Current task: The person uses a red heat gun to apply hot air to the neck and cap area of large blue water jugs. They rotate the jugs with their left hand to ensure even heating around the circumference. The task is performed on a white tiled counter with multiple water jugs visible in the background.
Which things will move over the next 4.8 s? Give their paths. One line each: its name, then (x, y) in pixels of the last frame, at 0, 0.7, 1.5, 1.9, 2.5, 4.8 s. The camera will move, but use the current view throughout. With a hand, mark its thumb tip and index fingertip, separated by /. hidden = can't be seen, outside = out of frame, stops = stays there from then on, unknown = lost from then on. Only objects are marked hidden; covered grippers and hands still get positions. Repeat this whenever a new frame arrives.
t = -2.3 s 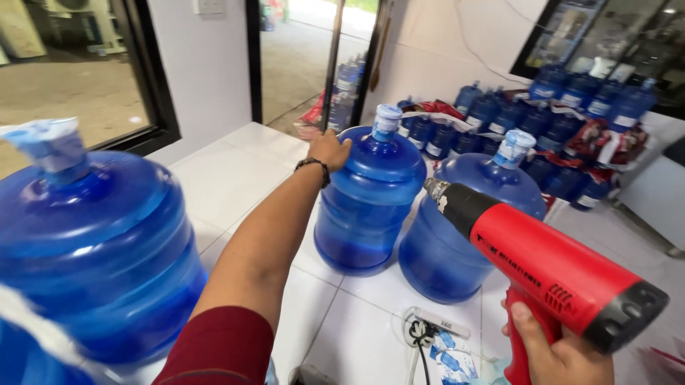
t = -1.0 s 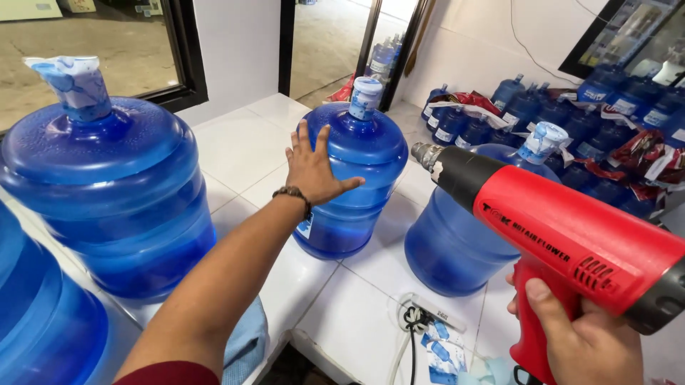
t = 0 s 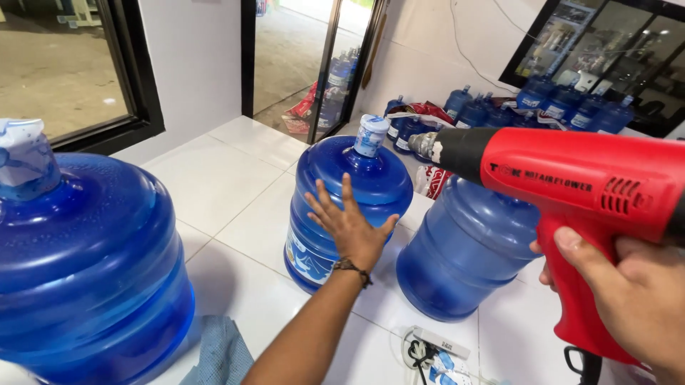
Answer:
red heat gun: (567, 182) (575, 181) (622, 174) (611, 188) (589, 184) hidden
large blue water jug: (348, 214) (357, 216) (373, 206) (363, 201) (352, 206) (370, 193)
left hand: (398, 218)/(346, 175) (359, 234)/(358, 169) (400, 229)/(399, 173) (392, 228)/(383, 165) (366, 232)/(373, 166) (388, 252)/(329, 218)
right hand: (564, 230)/(545, 241) (564, 229)/(552, 242) (601, 220)/(588, 231) (612, 246)/(594, 258) (574, 236)/(579, 231) unknown

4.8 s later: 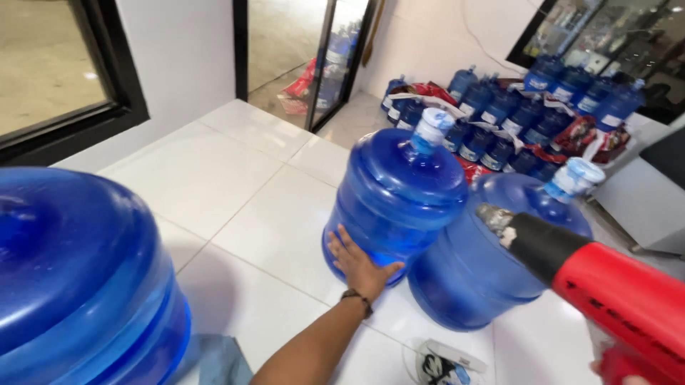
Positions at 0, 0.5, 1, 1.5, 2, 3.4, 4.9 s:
red heat gun: hidden hidden (461, 230) (425, 180) (342, 61) (337, 162) (427, 135)
large blue water jug: (394, 209) (390, 224) stops
large blue water jug: (75, 289) (75, 289) (64, 283) (77, 284) (80, 284) (80, 293) (149, 249)
left hand: (402, 259)/(336, 221) (358, 315)/(338, 273) outside outside outside outside (240, 275)/(188, 194)

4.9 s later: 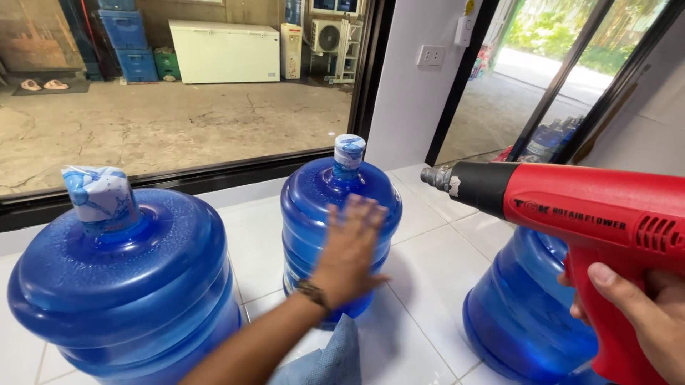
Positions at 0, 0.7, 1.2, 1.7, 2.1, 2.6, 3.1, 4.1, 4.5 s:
red heat gun: (594, 214) (591, 171) (604, 176) (599, 189) (602, 170) (643, 138) (629, 149) (654, 165) (657, 176)
large blue water jug: (338, 237) (356, 229) (362, 232) (364, 224) (376, 224) (380, 227) (385, 227) (387, 230) (383, 235)
left hand: (387, 277)/(381, 205) (393, 248)/(379, 195) (401, 258)/(395, 192) (364, 245)/(350, 181) (406, 243)/(378, 189) (375, 246)/(372, 179) (411, 246)/(383, 186) (418, 251)/(388, 188) (404, 259)/(383, 195)
right hand: (594, 264)/(581, 246) (589, 218)/(572, 223) (594, 223)/(583, 216) (594, 237)/(583, 220) (596, 212)/(582, 211) (643, 177)/(628, 180) (630, 192)/(611, 203) (659, 207)/(633, 216) (665, 225)/(638, 230)

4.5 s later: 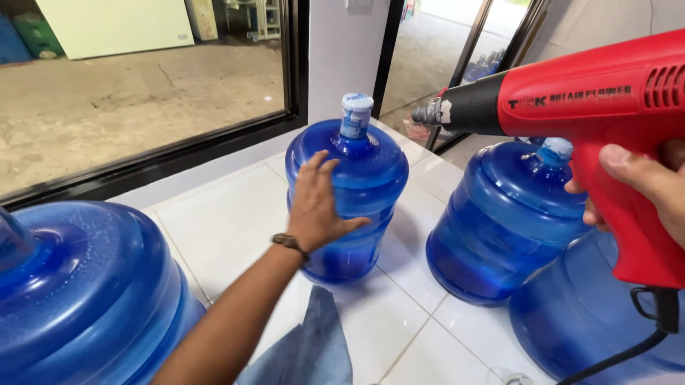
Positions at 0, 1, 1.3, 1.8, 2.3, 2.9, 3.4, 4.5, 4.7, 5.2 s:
red heat gun: (594, 102) (599, 90) (603, 92) (623, 145) (647, 143) (659, 158) outside (592, 170) (598, 165) (638, 186)
large blue water jug: (344, 201) (348, 206) (345, 207) (359, 209) (362, 207) (382, 208) (377, 210) (365, 211) (370, 208) (390, 207)
left hand: (368, 221)/(336, 160) (341, 220)/(321, 146) (386, 223)/(340, 165) (401, 239)/(393, 178) (349, 225)/(337, 150) (416, 227)/(381, 167) (371, 134)/(360, 131) (367, 235)/(335, 166) (385, 231)/(347, 169) (450, 224)/(441, 189)
right hand: (603, 149)/(578, 156) (595, 135)/(573, 150) (601, 142)/(579, 138) (619, 195)/(598, 197) (645, 197)/(616, 195) (662, 210)/(630, 209) outside/(658, 259) (587, 218)/(569, 216) (592, 212)/(572, 209) (630, 227)/(602, 234)

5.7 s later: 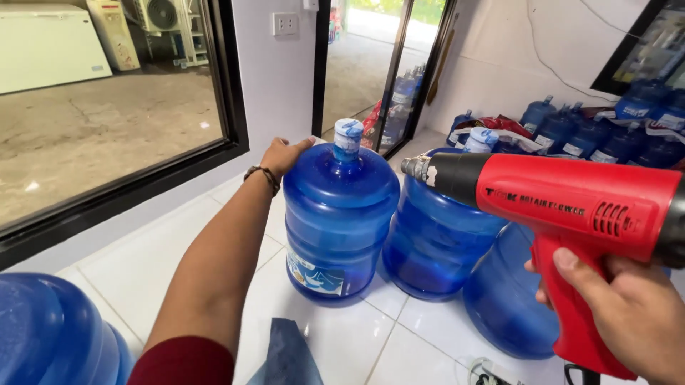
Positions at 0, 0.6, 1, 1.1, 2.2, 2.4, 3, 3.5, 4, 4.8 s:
red heat gun: (567, 209) (556, 238) (551, 249) (552, 239) (544, 123) (542, 122) (530, 112) (525, 135) (488, 214) (506, 258)
large blue water jug: (338, 222) (335, 228) (329, 238) (330, 236) (337, 221) (338, 219) (335, 221) (315, 231) (319, 228) (332, 225)
left hand: (313, 141)/(292, 148) (304, 159)/(293, 157) (333, 208)/(304, 181) (340, 234)/(302, 186) (377, 233)/(337, 188) (378, 224)/(342, 187) (320, 154)/(303, 147) (274, 174)/(269, 162) (310, 250)/(277, 178) (316, 192)/(296, 177)
right hand: (562, 250)/(541, 256) (546, 275)/(524, 274) (547, 288)/(529, 277) (546, 278)/(530, 273) (564, 166)/(545, 178) (545, 164)/(530, 171) (532, 161)/(516, 169) (533, 182)/(514, 195) (486, 244)/(466, 249) (493, 289)/(480, 288)

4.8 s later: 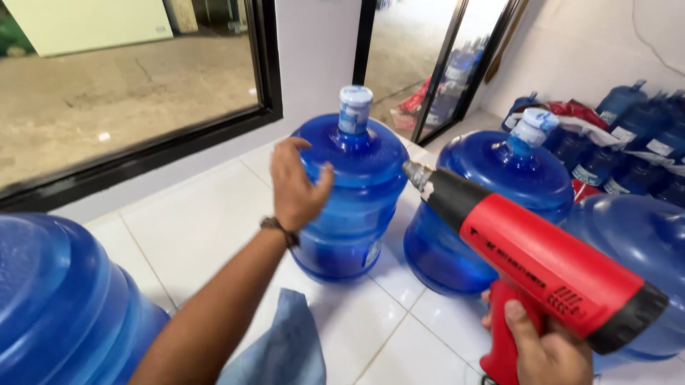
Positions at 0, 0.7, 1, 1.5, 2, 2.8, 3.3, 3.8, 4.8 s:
red heat gun: (535, 262) (518, 278) (499, 277) (503, 263) (507, 247) (535, 283) (525, 251) (538, 296) (538, 263)
large blue water jug: (342, 198) (335, 194) (318, 206) (310, 216) (333, 203) (355, 208) (351, 205) (335, 222) (351, 204)
left hand: (329, 160)/(310, 142) (306, 119)/(308, 116) (275, 138)/(265, 131) (326, 222)/(262, 163) (398, 213)/(365, 172) (340, 114)/(322, 116) (332, 121)/(335, 129) (291, 150)/(279, 140) (422, 209)/(413, 179)
right hand: (512, 294)/(498, 290) (496, 327)/(481, 319) (479, 325)/(465, 315) (486, 304)/(467, 299) (490, 290)/(475, 287) (508, 326)/(498, 315) (498, 300)/(497, 279) (514, 346)/(500, 328) (513, 310)/(492, 305)

